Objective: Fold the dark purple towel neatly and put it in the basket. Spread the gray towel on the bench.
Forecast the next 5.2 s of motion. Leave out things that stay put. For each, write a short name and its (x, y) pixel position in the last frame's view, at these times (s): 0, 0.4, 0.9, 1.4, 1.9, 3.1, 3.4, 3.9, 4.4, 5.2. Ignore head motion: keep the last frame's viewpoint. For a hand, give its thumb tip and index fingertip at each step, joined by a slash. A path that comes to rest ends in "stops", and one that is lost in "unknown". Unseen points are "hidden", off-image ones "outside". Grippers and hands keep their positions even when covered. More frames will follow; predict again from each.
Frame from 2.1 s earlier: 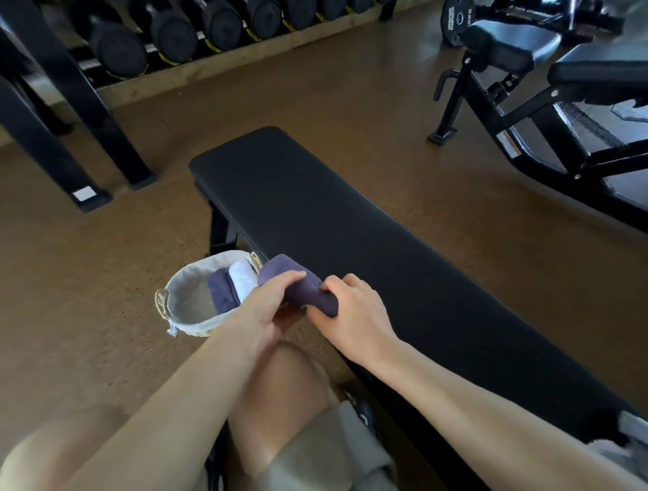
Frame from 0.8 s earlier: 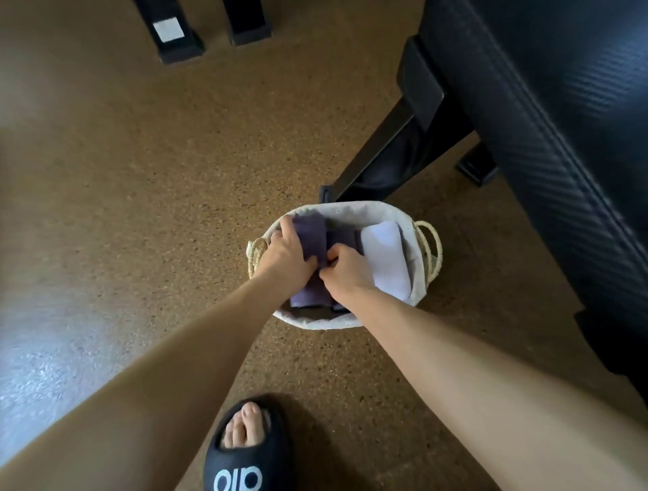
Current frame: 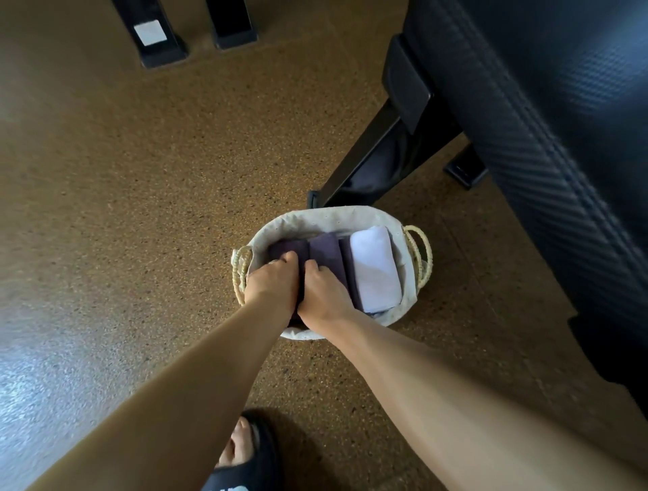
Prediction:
dark purple towel: (289, 265) (310, 320) stops
left hand: (288, 275)/(283, 257) (309, 274)/(291, 257) unknown
right hand: (301, 290)/(305, 275) (349, 268)/(339, 234) unknown

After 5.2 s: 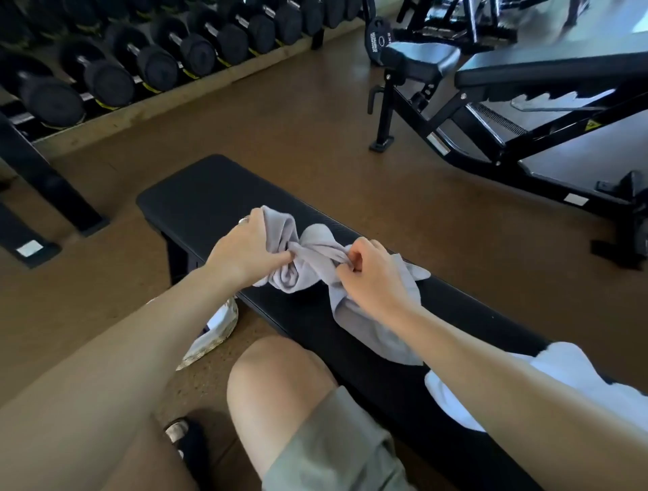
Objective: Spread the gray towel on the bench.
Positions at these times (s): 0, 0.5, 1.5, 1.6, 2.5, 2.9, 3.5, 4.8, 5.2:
gray towel: (332, 273) (346, 292) (310, 235) (319, 206) (313, 257) (302, 278) (312, 276) (291, 256) (287, 258)
left hand: (295, 250)/(267, 234) (311, 274)/(318, 257) (233, 198)/(233, 203) (256, 141)/(251, 148) (183, 257)/(194, 243) (202, 228)/(203, 221) (196, 213)/(198, 216) (152, 206)/(153, 216) (143, 200)/(142, 208)
right hand: (350, 261)/(355, 267) (343, 249)/(344, 243) (363, 198)/(356, 201) (393, 151)/(387, 152) (303, 323)/(314, 326) (290, 208)/(295, 209) (276, 166)/(271, 162) (253, 159)/(257, 167) (252, 159)/(259, 168)

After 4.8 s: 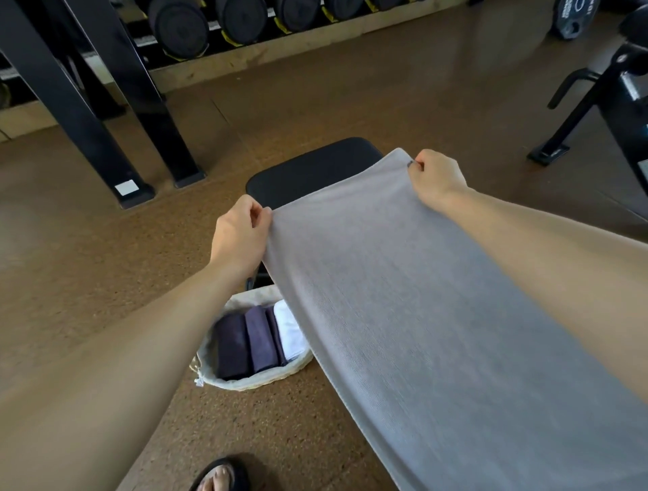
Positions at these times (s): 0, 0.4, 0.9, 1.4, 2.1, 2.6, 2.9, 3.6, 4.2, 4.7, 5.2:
gray towel: (446, 339) (433, 336) (417, 307) (410, 302) (394, 283) (415, 325) (422, 332) (419, 329) (421, 334) (430, 345) (430, 345)
left hand: (265, 206)/(262, 218) (255, 192)/(250, 202) outside outside outside outside outside outside outside outside/(501, 451) (306, 234)/(274, 213)
right hand: (417, 161)/(417, 173) (410, 158)/(413, 171) (582, 322)/(590, 338) outside outside outside outside outside outside/(643, 432) (546, 389)/(535, 329) (388, 201)/(395, 187)

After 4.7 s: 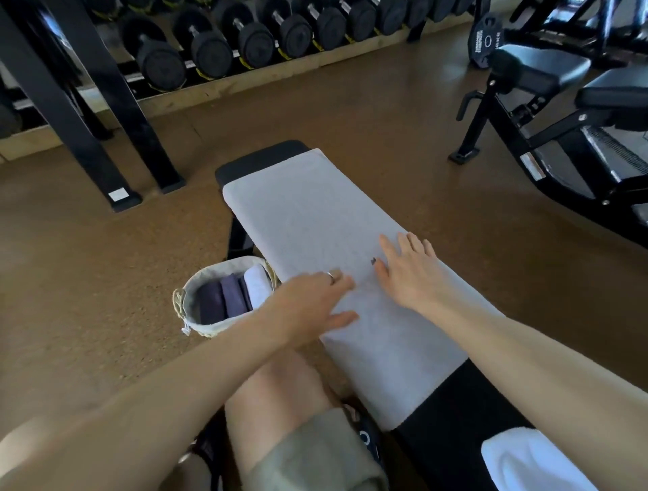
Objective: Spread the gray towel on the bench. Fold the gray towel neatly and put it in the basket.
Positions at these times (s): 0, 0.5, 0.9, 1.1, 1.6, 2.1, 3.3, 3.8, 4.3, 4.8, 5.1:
gray towel: (349, 278) (349, 278) (344, 262) (345, 263) (355, 257) (393, 301) (388, 315) (361, 282) (355, 278) (356, 275) (357, 282)
left hand: (355, 313)/(350, 282) (255, 197)/(235, 188) (233, 187)/(216, 177) (227, 187)/(223, 190) (231, 175)/(225, 179) (341, 279)/(313, 276) (291, 275)/(287, 279) (257, 239)/(259, 240) (297, 288)/(298, 287) (308, 319)/(316, 314) (321, 348)/(323, 330)
right hand: (378, 255)/(386, 235) (310, 176)/(318, 169) (296, 150)/(308, 143) (314, 148)/(319, 141) (330, 129)/(321, 131) (469, 187)/(453, 186) (399, 211)/(409, 205) (377, 193)/(378, 185) (419, 237)/(424, 233) (454, 242)/(450, 242) (455, 262)/(459, 261)

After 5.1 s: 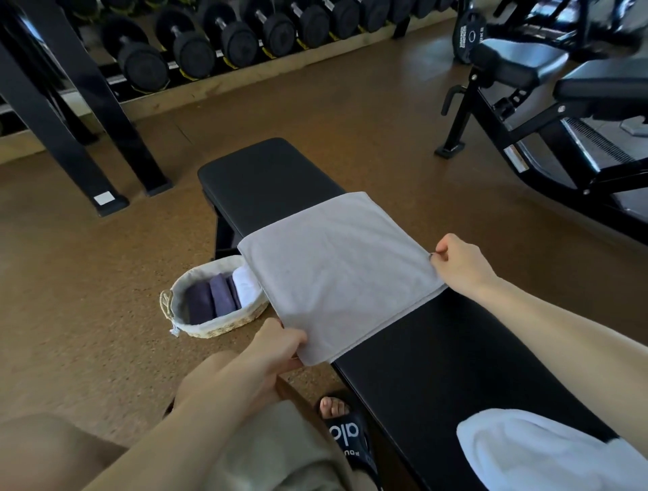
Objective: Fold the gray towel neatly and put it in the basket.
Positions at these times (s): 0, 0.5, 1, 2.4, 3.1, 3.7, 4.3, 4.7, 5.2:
gray towel: (339, 275) (340, 276) (338, 278) (341, 268) (345, 270) (345, 272) (338, 262) (331, 264) (323, 261)
left hand: (303, 341)/(306, 324) (316, 349)/(306, 342) (322, 243)/(308, 214) (342, 350)/(343, 345) (348, 357)/(345, 355) (332, 363)/(345, 338) (266, 328)/(294, 326) (242, 313)/(270, 315) (257, 315)/(269, 311)
right hand: (434, 252)/(438, 252) (442, 268)/(441, 262) (350, 224)/(353, 203) (447, 274)/(447, 268) (451, 276)/(450, 276) (453, 288)/(454, 287) (449, 267)/(445, 258) (435, 266)/(433, 247) (433, 230)/(429, 229)

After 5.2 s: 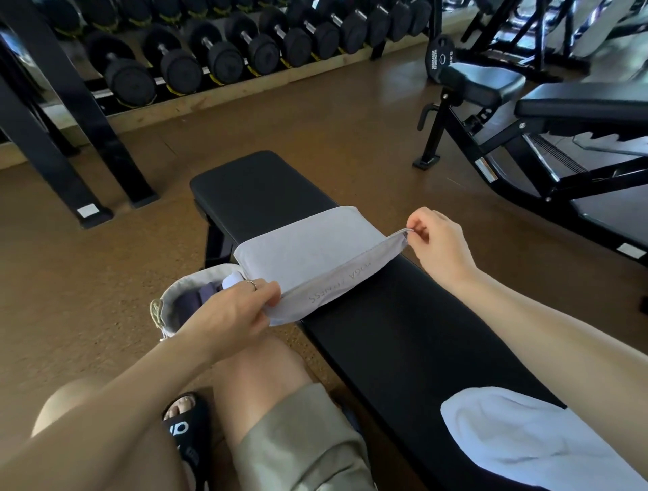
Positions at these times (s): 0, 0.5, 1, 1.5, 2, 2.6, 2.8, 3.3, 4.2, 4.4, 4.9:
gray towel: (316, 261) (317, 262) (317, 263) (318, 259) (315, 249) (296, 193) (300, 192) (297, 190) (330, 273) (331, 275) (335, 282)
left hand: (256, 312)/(267, 308) (258, 309)/(269, 311) (257, 308)/(263, 311) (256, 286)/(253, 288) (232, 255)/(231, 257) (177, 161)/(184, 161) (175, 151)/(181, 148) (185, 120)/(186, 124) (212, 299)/(223, 295) (217, 296)/(230, 293) (306, 318)/(305, 300)
right hand: (413, 231)/(410, 230) (413, 233)/(404, 233) (413, 235)/(401, 240) (417, 231)/(412, 237) (415, 206)/(410, 210) (419, 127)/(405, 136) (421, 114)/(408, 122) (413, 112)/(401, 118) (393, 359)/(389, 357) (388, 368)/(388, 369) (395, 273)/(401, 266)

